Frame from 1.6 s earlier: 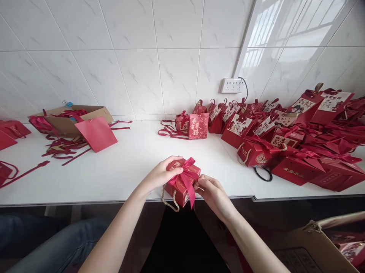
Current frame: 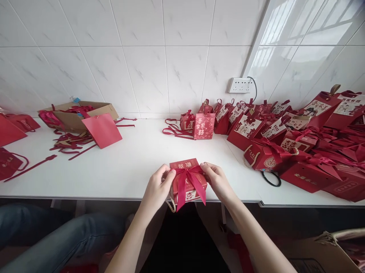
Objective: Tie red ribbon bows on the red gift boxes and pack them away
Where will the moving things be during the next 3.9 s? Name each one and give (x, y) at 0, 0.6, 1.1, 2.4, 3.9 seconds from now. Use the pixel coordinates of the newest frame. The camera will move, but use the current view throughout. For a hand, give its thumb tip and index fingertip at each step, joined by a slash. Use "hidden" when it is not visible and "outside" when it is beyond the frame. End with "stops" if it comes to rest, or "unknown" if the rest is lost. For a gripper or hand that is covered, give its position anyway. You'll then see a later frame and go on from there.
red gift box with ribbon bow and gold rope handles: (187, 182) (187, 181) (185, 183) (167, 187) (163, 150)
left hand: (175, 170)/(168, 181) (173, 169)/(170, 182) (174, 170)/(168, 171) (165, 200)/(156, 167) (163, 144)/(158, 139)
right hand: (200, 163)/(201, 175) (203, 166)/(204, 177) (207, 157)/(207, 161) (188, 189)/(175, 159) (171, 160)/(170, 136)

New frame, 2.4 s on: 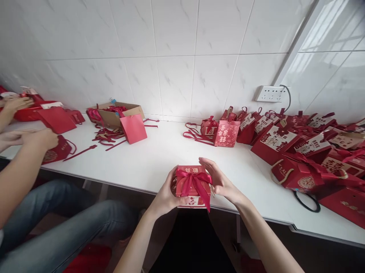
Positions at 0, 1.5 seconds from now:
red gift box with ribbon bow and gold rope handles: (192, 187) (186, 151)
left hand: (190, 198)/(181, 166) (188, 146)/(182, 140)
right hand: (216, 192)/(201, 162) (193, 162)/(194, 139)

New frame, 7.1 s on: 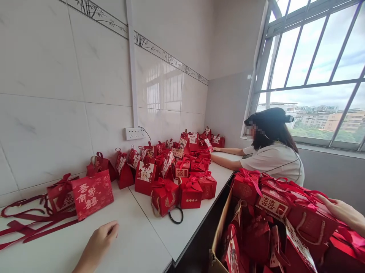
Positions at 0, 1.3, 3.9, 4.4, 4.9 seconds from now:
left hand: (119, 227)/(109, 236) (121, 237)/(114, 251) (121, 236)/(113, 246) (122, 234)/(114, 244) (118, 233)/(111, 242)

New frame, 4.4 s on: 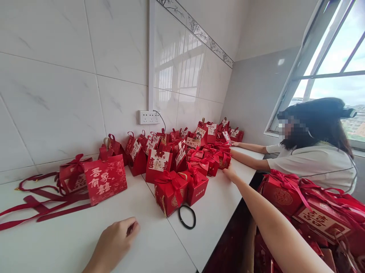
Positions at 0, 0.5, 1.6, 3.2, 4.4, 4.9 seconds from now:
red gift box with ribbon bow and red cord handles: hidden hidden hidden (199, 165) (226, 161) (63, 257)

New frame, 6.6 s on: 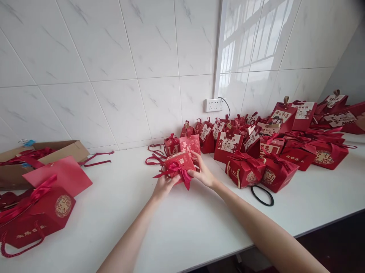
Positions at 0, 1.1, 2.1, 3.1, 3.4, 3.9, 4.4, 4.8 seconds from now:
red gift box with ribbon bow and red cord handles: (179, 166) (185, 161) (178, 172) (181, 173) (180, 172) (180, 173) (180, 170) (180, 170)
left hand: (179, 174)/(180, 171) (183, 183)/(185, 189) (179, 173)/(166, 160) (181, 174)/(167, 159) (173, 172)/(173, 168) (173, 170)/(170, 174) (169, 169)/(168, 173) (169, 168)/(168, 173)
right hand: (187, 171)/(190, 152) (189, 166)/(198, 150) (188, 170)/(194, 178) (188, 163)/(192, 166) (189, 161)/(192, 165) (186, 172)/(194, 170) (189, 167)/(195, 172) (190, 165)/(194, 171)

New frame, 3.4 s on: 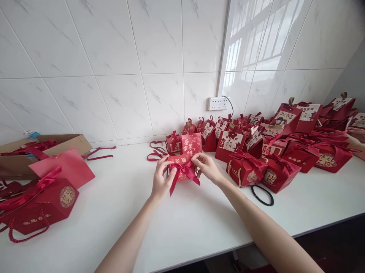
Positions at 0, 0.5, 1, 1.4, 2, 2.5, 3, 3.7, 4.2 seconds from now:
left hand: (175, 168)/(174, 164) (174, 167)/(171, 170) (171, 165)/(169, 169) (170, 164)/(169, 169) (170, 163)/(169, 171) (172, 163)/(172, 169) (171, 163)/(172, 166) (170, 164)/(171, 168) (170, 164)/(170, 169)
right hand: (191, 158)/(193, 163) (188, 168)/(195, 167) (190, 164)/(196, 169) (191, 162)/(195, 168) (193, 160)/(198, 166) (193, 159)/(197, 165) (195, 157)/(198, 163) (196, 159)/(200, 164) (196, 160)/(200, 164)

